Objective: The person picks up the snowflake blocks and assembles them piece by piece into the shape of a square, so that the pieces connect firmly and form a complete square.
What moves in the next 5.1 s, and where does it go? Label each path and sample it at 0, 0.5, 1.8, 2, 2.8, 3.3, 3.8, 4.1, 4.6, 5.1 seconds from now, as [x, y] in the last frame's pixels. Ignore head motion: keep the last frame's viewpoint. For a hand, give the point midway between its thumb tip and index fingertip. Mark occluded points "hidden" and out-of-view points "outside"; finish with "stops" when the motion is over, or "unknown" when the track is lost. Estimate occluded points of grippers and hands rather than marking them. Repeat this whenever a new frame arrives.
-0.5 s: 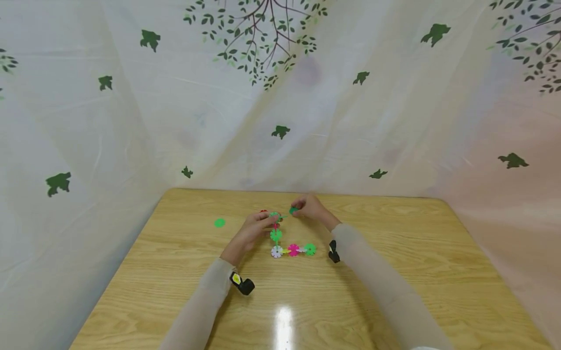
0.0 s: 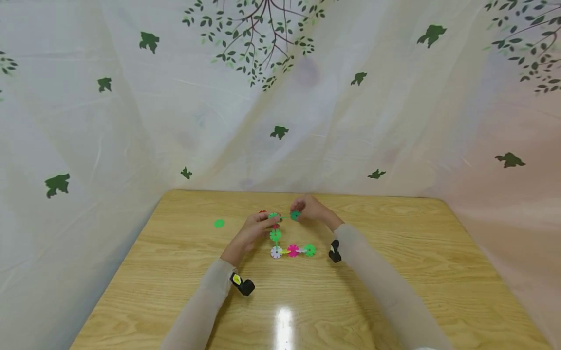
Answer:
multicolored snowflake block assembly: [275, 236] [275, 237] [275, 236] [275, 236] [276, 238] [273, 239] [265, 244] [261, 247] [259, 250] [258, 252]
teal snowflake block: [295, 215] [299, 223] [290, 218] [290, 218] [290, 218] [287, 219] [281, 224] [276, 227] [274, 231] [273, 232]
left hand: [281, 218] [282, 218] [281, 217] [281, 217] [283, 220] [280, 221] [273, 224] [268, 228] stops
right hand: [295, 216] [298, 221] [293, 215] [293, 214] [292, 215] [289, 217] [281, 215] [277, 211] [267, 211] [263, 216]

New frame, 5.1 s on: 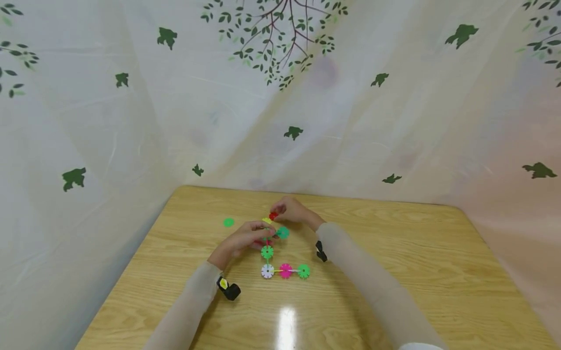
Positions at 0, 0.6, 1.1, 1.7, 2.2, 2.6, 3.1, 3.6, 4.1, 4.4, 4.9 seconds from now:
red snowflake block: [273, 215] [289, 218] [296, 225] stops
left hand: [275, 232] [281, 230] [282, 226] [285, 225] [286, 223] [288, 224] stops
right hand: [273, 216] [290, 219] [298, 224] stops

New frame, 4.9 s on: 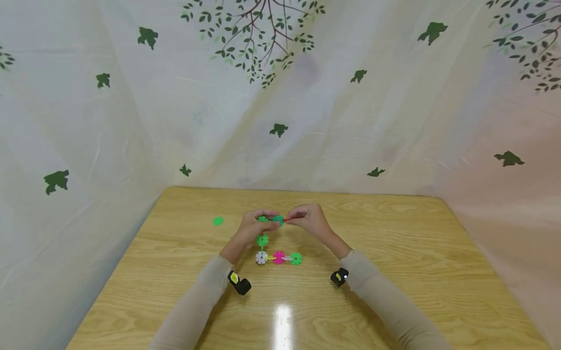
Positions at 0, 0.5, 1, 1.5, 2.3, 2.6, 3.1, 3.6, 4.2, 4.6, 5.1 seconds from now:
multicolored snowflake block assembly: [263, 240] [263, 240] [258, 242] [245, 241] [233, 248] [233, 250] [232, 250] [237, 250] [245, 246] [247, 243] [250, 242]
teal snowflake block: [278, 220] [278, 219] [271, 221] [260, 220] [252, 230] [253, 232] [251, 228] [255, 227] [262, 228] [264, 226] [265, 224]
red snowflake block: [287, 220] [286, 218] [280, 218] [269, 219] [260, 229] [260, 231] [258, 230] [262, 228] [270, 225] [272, 223] [274, 221]
pale yellow snowflake block: hidden hidden hidden hidden [255, 220] [256, 219] [259, 218] [267, 216] [278, 219] [282, 218] [284, 220]
left hand: [280, 219] [280, 219] [270, 219] [258, 218] [250, 225] [251, 226] [255, 228] [259, 227] [266, 223] [269, 220] [271, 219]
right hand: [287, 220] [286, 220] [279, 219] [273, 217] [256, 218] [254, 220] [259, 218] [268, 216] [280, 216] [285, 215] [286, 218]

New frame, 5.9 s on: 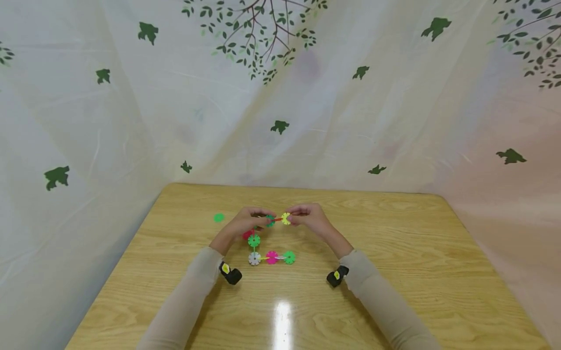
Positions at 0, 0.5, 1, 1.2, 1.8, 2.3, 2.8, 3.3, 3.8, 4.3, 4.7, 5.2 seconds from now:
multicolored snowflake block assembly: [254, 241] [255, 241] [255, 242] [255, 241] [256, 242] [259, 252] [284, 261] stops
teal snowflake block: [270, 222] [270, 222] [270, 221] [270, 221] [271, 220] [268, 229] [268, 240] [267, 244] stops
red snowflake block: [278, 220] [278, 220] [278, 219] [278, 219] [280, 221] [275, 223] [269, 232] stops
pale yellow snowflake block: [286, 219] [285, 219] [285, 219] [285, 219] [286, 220] [282, 219] [271, 224] stops
yellow snowflake block: [257, 214] [257, 214] [257, 214] [257, 214] [257, 214] [257, 214] [257, 214] [257, 214] [255, 215] [258, 216] [266, 214] [278, 213]
left hand: [274, 218] [275, 217] [277, 218] [277, 218] [279, 220] [277, 221] [271, 228] stops
right hand: [288, 215] [288, 215] [288, 216] [288, 216] [288, 217] [283, 214] [266, 216] [263, 210] [257, 215] [260, 217] [268, 215] [280, 214]

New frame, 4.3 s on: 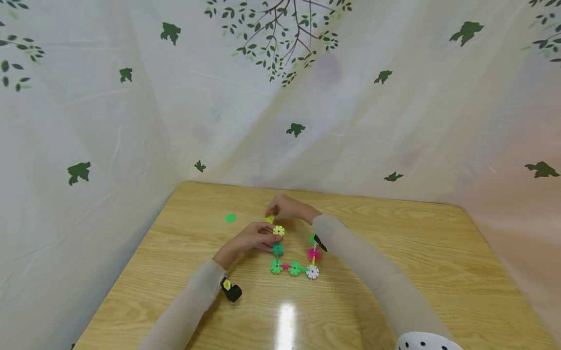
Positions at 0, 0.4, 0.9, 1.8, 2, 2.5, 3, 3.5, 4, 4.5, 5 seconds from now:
yellow snowflake block: [270, 219] [278, 217] [290, 216] [294, 228] [292, 229] [290, 228] [289, 228] [289, 229] [290, 229] [290, 227] [285, 222]
left hand: [280, 236] [280, 236] [281, 232] [280, 227] [279, 227] [281, 226] [282, 226] [282, 226] [283, 226] [284, 225] [279, 221]
right hand: [271, 220] [279, 218] [291, 218] [294, 227] [293, 229] [293, 228] [292, 227] [293, 228] [293, 229] [293, 227] [288, 222]

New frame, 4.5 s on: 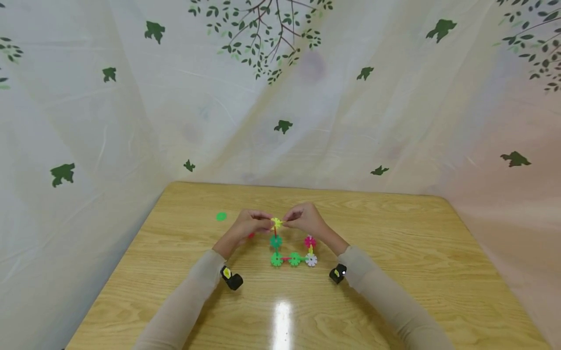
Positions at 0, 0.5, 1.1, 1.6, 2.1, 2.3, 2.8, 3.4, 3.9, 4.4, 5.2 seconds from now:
multicolored snowflake block assembly: [295, 259] [290, 254] [289, 245] [290, 238] [293, 231] [293, 231] [292, 234] [290, 235] [291, 234] [290, 233] [285, 225]
teal snowflake block: [276, 242] [272, 237] [271, 228] [270, 224] hidden hidden hidden [271, 222] stops
red snowflake block: [275, 232] [271, 228] [270, 220] [269, 216] hidden hidden hidden [267, 217] stops
pale yellow snowflake block: [275, 224] [271, 219] [270, 212] [267, 208] stops
yellow snowflake block: [280, 223] [275, 217] [276, 210] [273, 210] [273, 205] stops
pink snowflake block: [251, 235] [251, 235] [251, 235] [251, 235] [251, 235] [251, 235] [248, 235] [251, 244] [255, 248] [258, 256] [270, 241]
left hand: [275, 221] [270, 218] [269, 210] [267, 206] stops
right hand: [283, 223] [278, 218] [278, 211] [270, 212] [249, 233] [247, 237] [246, 240] [251, 246] [253, 251] [258, 258] [268, 245]

